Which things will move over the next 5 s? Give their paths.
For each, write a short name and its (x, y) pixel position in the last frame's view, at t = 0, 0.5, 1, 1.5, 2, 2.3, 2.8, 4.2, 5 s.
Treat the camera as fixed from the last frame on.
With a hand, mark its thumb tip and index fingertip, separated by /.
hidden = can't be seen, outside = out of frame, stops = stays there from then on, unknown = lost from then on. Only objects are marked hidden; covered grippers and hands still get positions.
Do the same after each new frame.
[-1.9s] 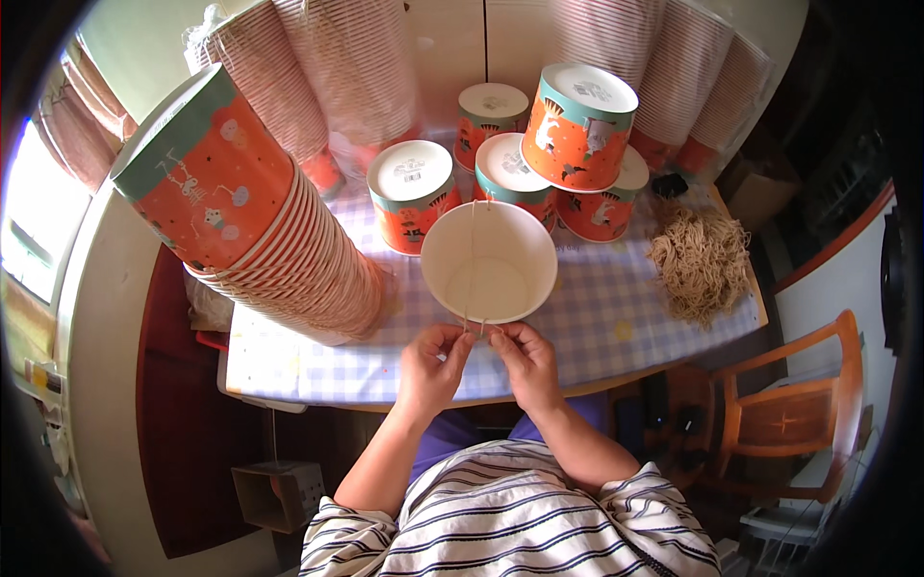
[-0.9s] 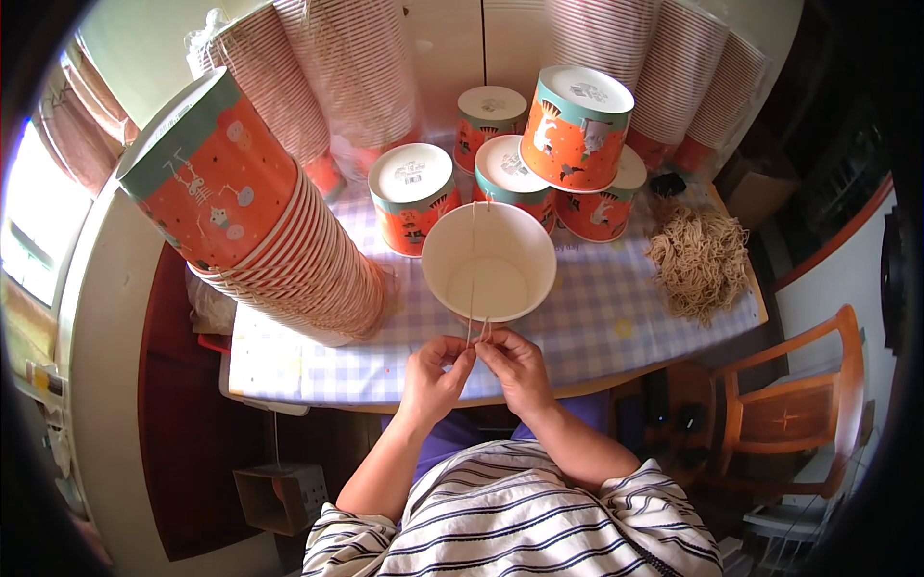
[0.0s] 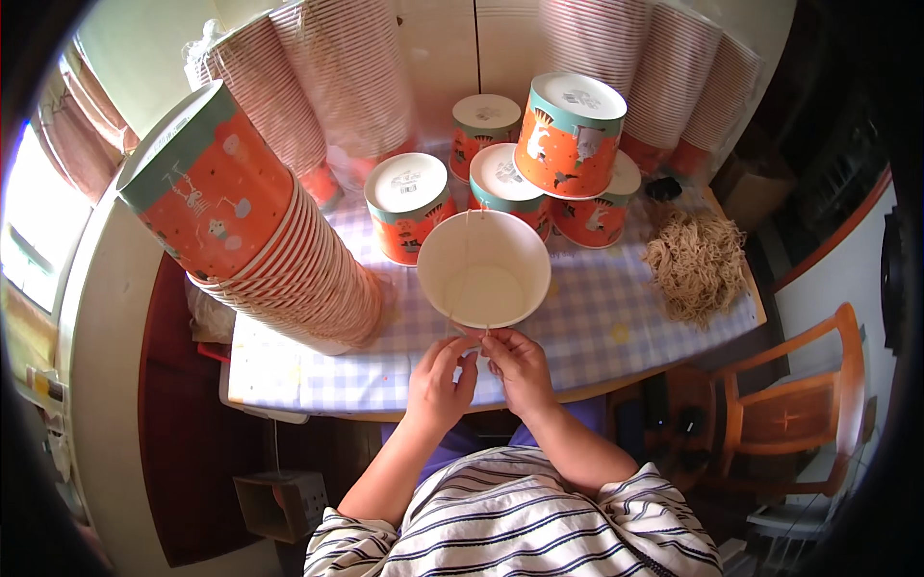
piece of tan twine: (452, 309) (448, 308) (449, 308) (449, 313) (452, 315) (454, 313) (454, 314) (522, 294) hidden
left hand: (471, 361)/(475, 345) (473, 361)/(477, 350) (475, 364)/(478, 353) (477, 368)/(480, 358) (478, 372)/(483, 362) (480, 372)/(484, 363) (480, 374)/(484, 365) (463, 336)/(470, 318) (478, 334)/(479, 314)
right hand: (487, 338)/(479, 335) (487, 350)/(483, 343) (484, 347)/(480, 344) (484, 344)/(480, 341) (488, 335)/(484, 335) (490, 330)/(484, 333) (491, 329)/(485, 329) (572, 272)/(567, 261) (508, 346)/(512, 331)

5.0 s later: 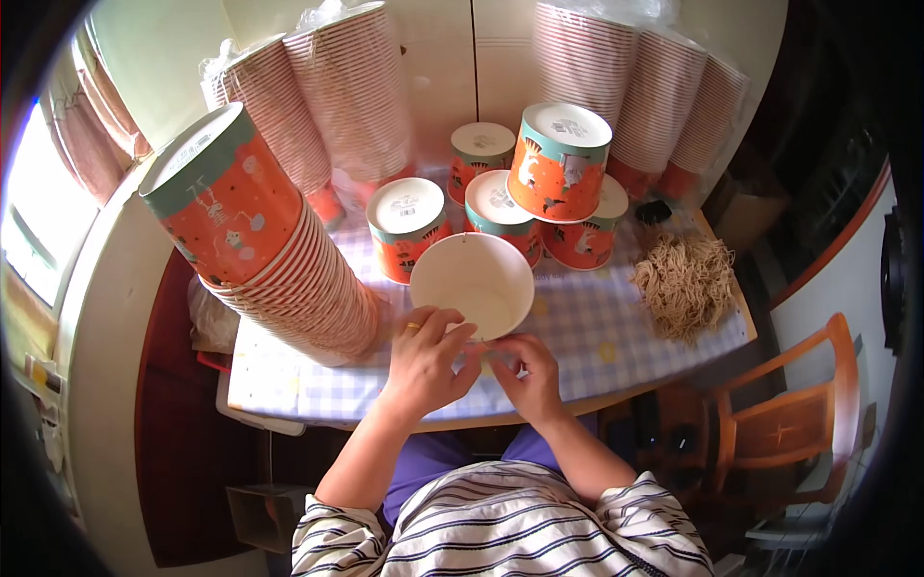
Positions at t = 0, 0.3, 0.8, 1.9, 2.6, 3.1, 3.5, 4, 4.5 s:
orange and teal paper bucket: (472, 286) (472, 287) (472, 287) (471, 287) (470, 286) (480, 306) (474, 318) (465, 313) (456, 313)
left hand: (469, 349)/(471, 330) (479, 349)/(478, 339) (476, 351)/(487, 326) (477, 355)/(488, 330) (511, 338)/(515, 315) (421, 348)/(436, 342) (491, 378)/(499, 340) (504, 365)/(515, 342) (511, 347)/(505, 341)
right hand: (499, 362)/(502, 347) (483, 356)/(487, 348) (484, 352)/(484, 349) (481, 352)/(482, 350) (547, 321)/(548, 320) (562, 311)/(562, 307) (545, 328)/(539, 321) (518, 346)/(519, 340) (506, 350)/(504, 347)

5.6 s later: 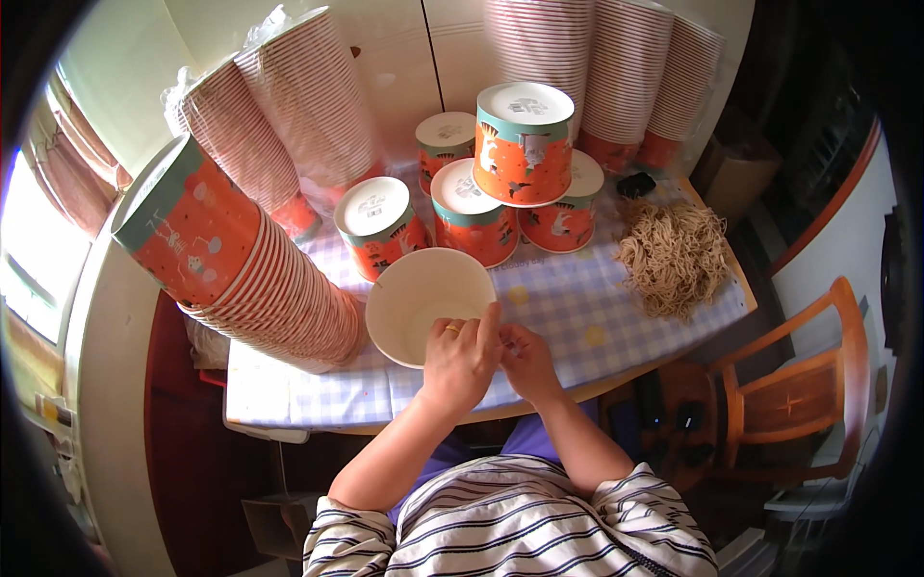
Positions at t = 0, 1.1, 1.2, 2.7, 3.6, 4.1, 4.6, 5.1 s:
orange and teal paper bucket: (430, 307) (420, 302) (421, 303) (154, 175) (188, 214) (193, 218) (195, 214) (186, 217)
piece of tan twine: hidden hidden hidden (148, 225) (181, 266) (189, 267) hidden hidden
left hand: (489, 339)/(494, 306) (424, 366)/(424, 354) (424, 364)/(423, 350) (435, 362)/(433, 352) (440, 364)/(440, 353) (441, 364)/(439, 354) (442, 363)/(442, 353) (437, 365)/(435, 358)
right hand: (489, 342)/(485, 338) (505, 359)/(508, 347) (505, 362)/(508, 349) (158, 90)/(157, 94) (171, 148)/(178, 155) (186, 156)/(193, 162) (228, 167)/(195, 155) (432, 264)/(432, 236)

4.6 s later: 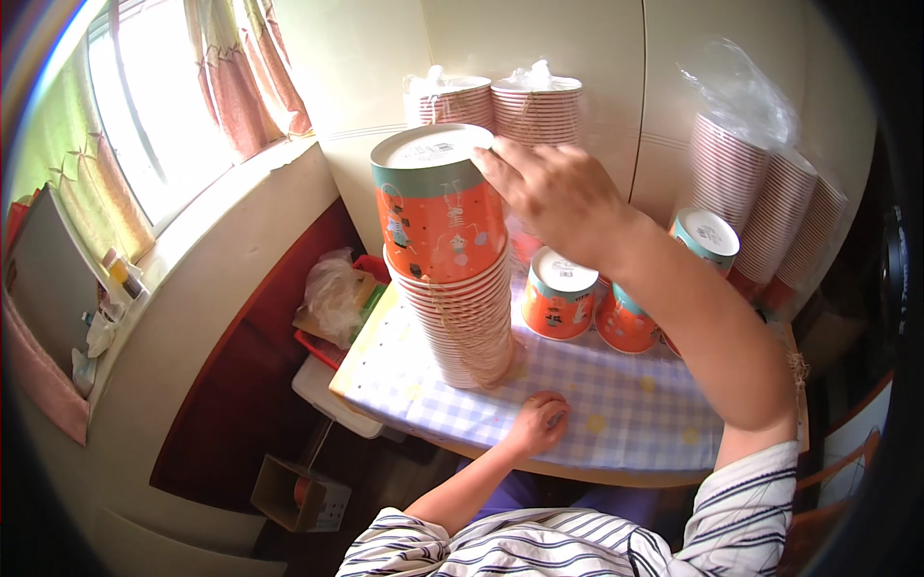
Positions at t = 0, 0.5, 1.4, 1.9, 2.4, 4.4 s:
orange and teal paper bucket: (560, 296) (560, 296) (597, 346) (618, 365) (622, 372) (622, 372)
left hand: (563, 417)/(567, 408) (558, 417)/(561, 411) (546, 402)/(548, 393) (573, 357)/(572, 335) (566, 355)/(564, 342) (554, 389)/(556, 385)
right hand: (524, 191)/(496, 163) (600, 332)/(606, 311) (656, 363)/(644, 359) (649, 396)/(637, 394) (730, 394)/(729, 397) (796, 281)/(793, 286)

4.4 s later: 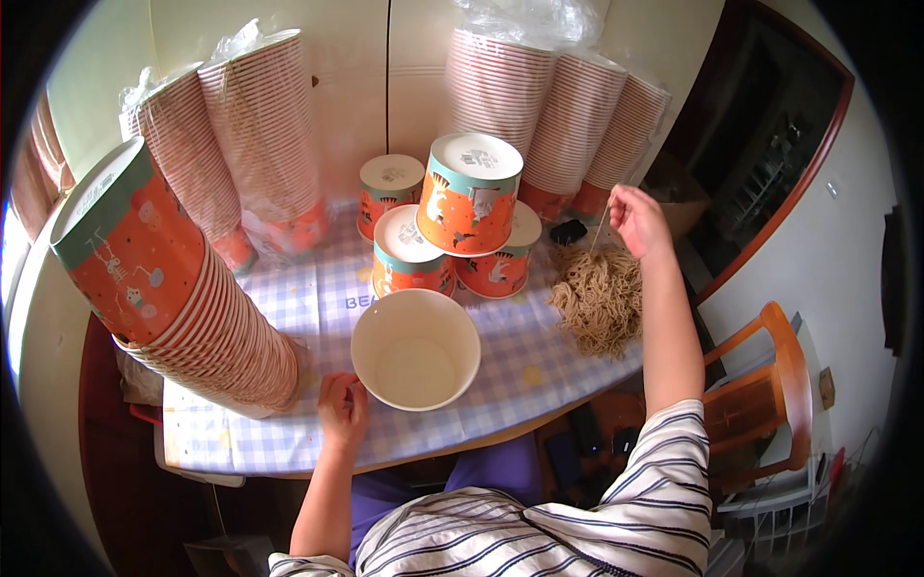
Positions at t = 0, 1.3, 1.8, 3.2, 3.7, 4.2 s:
piece of tan twine: (599, 231) (468, 417) (447, 447) (445, 456) (450, 455) hidden
left hand: (358, 384)/(358, 378) (449, 437)/(459, 441) (436, 455)/(442, 456) (436, 466)/(438, 454) (438, 465)/(443, 458) (392, 404)/(394, 393)
right hand: (618, 186)/(614, 191) (472, 420)/(474, 416) (452, 459)/(444, 441) (453, 456)/(456, 451) (461, 460)/(459, 454) (432, 394)/(430, 383)

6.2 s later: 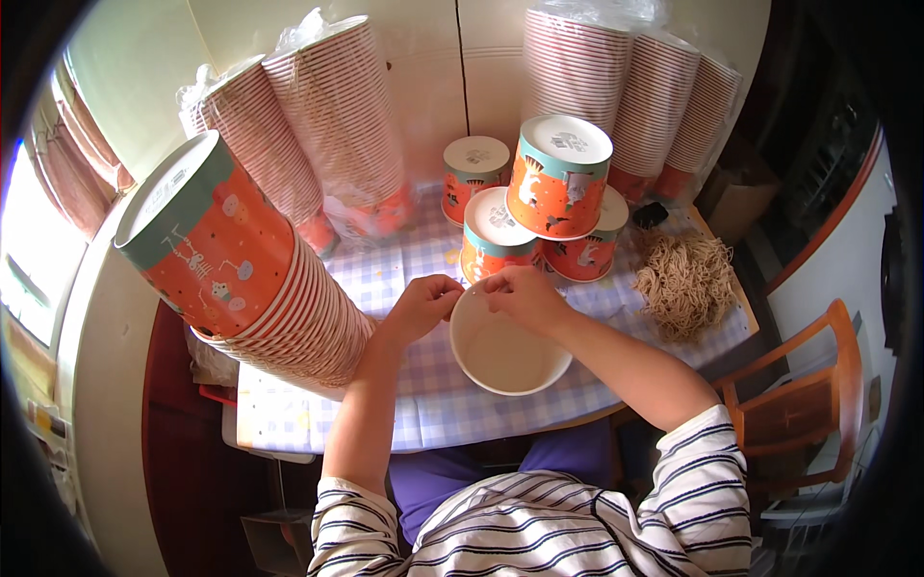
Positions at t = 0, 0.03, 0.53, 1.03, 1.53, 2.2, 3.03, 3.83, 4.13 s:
piece of tan twine: (474, 290) (474, 290) (480, 336) (488, 378) (491, 392) (480, 385) stops
left hand: (465, 294)/(467, 298) (464, 294)/(466, 297) (435, 318)/(440, 320) (438, 367)/(445, 368) (464, 390)/(472, 391) (480, 407)/(482, 404) stops
right hand: (488, 300)/(487, 295) (489, 299)/(489, 295) (507, 363)/(508, 341) (536, 390)/(534, 384) (496, 428)/(495, 423) (491, 408)/(496, 397) (492, 407)/(495, 399) (496, 410)/(505, 399) (497, 410)/(504, 403)

